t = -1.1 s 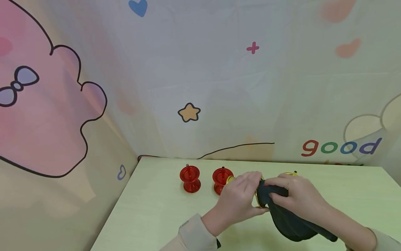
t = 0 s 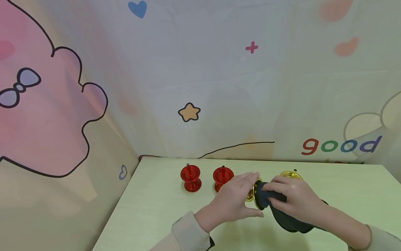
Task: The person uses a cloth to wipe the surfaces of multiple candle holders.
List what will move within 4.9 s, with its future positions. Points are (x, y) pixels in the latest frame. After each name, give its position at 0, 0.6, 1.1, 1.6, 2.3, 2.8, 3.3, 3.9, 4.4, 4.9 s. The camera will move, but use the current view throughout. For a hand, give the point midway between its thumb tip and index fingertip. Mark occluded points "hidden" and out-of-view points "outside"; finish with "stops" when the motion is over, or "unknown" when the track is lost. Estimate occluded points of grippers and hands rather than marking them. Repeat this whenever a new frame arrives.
gold candle holder: (253, 194) (252, 194) (248, 202) (250, 198) (247, 199) (248, 195) (248, 194) (249, 198) stops
dark grey cloth: (287, 209) (286, 209) (286, 213) (284, 212) (282, 212) (291, 205) (283, 217) (285, 219) stops
right hand: (261, 190) (260, 190) (260, 199) (259, 194) (259, 190) (271, 174) (259, 190) (257, 190) (259, 191) (262, 192)

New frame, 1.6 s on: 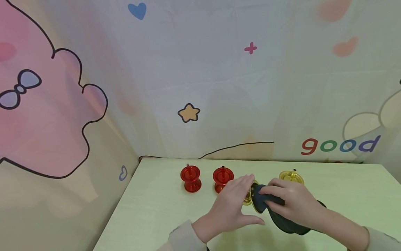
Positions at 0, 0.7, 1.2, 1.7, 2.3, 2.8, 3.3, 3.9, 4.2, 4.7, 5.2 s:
dark grey cloth: (283, 211) (281, 211) (290, 204) (283, 216) (284, 219) (284, 221) (284, 221) (282, 221) stops
left hand: (258, 193) (255, 193) (252, 186) (254, 185) (256, 190) (254, 189) (255, 191) (253, 189) (256, 191) (251, 187) (256, 192)
right hand: (259, 193) (258, 190) (270, 174) (259, 189) (257, 190) (259, 191) (261, 192) stops

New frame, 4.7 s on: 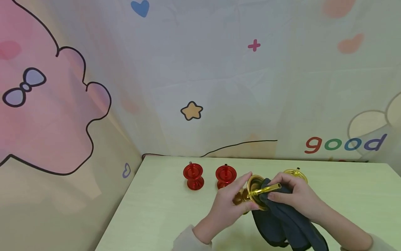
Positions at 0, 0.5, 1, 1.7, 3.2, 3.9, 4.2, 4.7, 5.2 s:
gold candle holder: (253, 194) (253, 195) (254, 193) (256, 207) (257, 195) (251, 189) (251, 188) (252, 189) (254, 196)
dark grey cloth: (284, 219) (284, 221) (286, 221) (293, 226) (287, 222) (281, 204) (273, 210) (269, 214) (269, 223)
left hand: (254, 185) (259, 191) (255, 185) (260, 197) (258, 192) (249, 179) stops
right hand: (265, 187) (265, 189) (268, 186) (268, 194) (269, 186) (276, 177) (268, 189) (261, 192) (266, 192)

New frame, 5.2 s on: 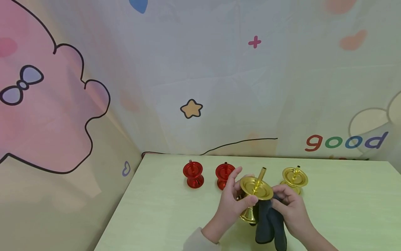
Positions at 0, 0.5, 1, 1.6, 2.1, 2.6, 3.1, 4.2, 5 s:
gold candle holder: (254, 195) (256, 198) (256, 193) (257, 200) (258, 193) (260, 208) (260, 198) (263, 176) (259, 173)
dark grey cloth: (269, 222) (273, 224) (276, 219) (281, 223) (280, 218) (286, 228) (285, 222) (312, 219) (319, 224)
left hand: (249, 177) (250, 180) (248, 179) (251, 181) (249, 179) (255, 187) (255, 183) (258, 168) (257, 167)
right hand: (266, 191) (268, 191) (269, 189) (271, 193) (271, 190) (275, 196) (275, 194) (309, 194) (316, 200)

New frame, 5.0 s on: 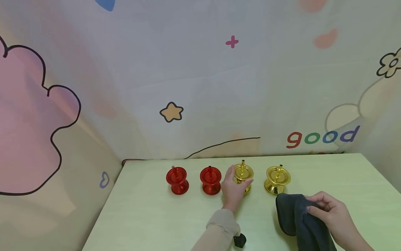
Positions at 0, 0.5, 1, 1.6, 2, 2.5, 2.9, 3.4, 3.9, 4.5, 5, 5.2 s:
red candle holder: (211, 180) (211, 180) (211, 180) (211, 180) (211, 180) (211, 180) (214, 181) (223, 190) (231, 194) (230, 194) (231, 201) (231, 201)
dark grey cloth: (303, 221) (301, 221) (300, 221) (297, 219) (296, 219) (294, 219) (292, 215) (282, 197) (260, 196) (258, 204) (266, 211) (269, 211)
left hand: (242, 168) (241, 169) (236, 174) (209, 170) (212, 171) (212, 171) (216, 171) (226, 181) (238, 185) (237, 184) (237, 190) (236, 190)
right hand: (299, 197) (296, 196) (294, 197) (291, 196) (290, 196) (288, 196) (289, 191) (280, 172) (254, 172) (242, 182) (242, 193) (244, 193)

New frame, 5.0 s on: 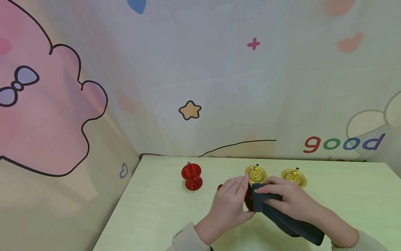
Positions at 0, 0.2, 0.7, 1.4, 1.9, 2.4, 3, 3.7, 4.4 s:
red candle holder: (247, 197) (247, 197) (246, 196) (248, 198) (245, 202) (247, 201) (245, 201) (243, 204) (242, 209)
dark grey cloth: (281, 211) (284, 212) (285, 208) (286, 218) (286, 218) (287, 221) (285, 220) (283, 222) (283, 225)
left hand: (251, 189) (250, 189) (253, 186) (255, 195) (256, 202) (256, 199) (256, 199) (256, 201) (255, 206)
right hand: (257, 192) (259, 192) (254, 188) (254, 196) (254, 202) (254, 201) (252, 200) (250, 203) (249, 208)

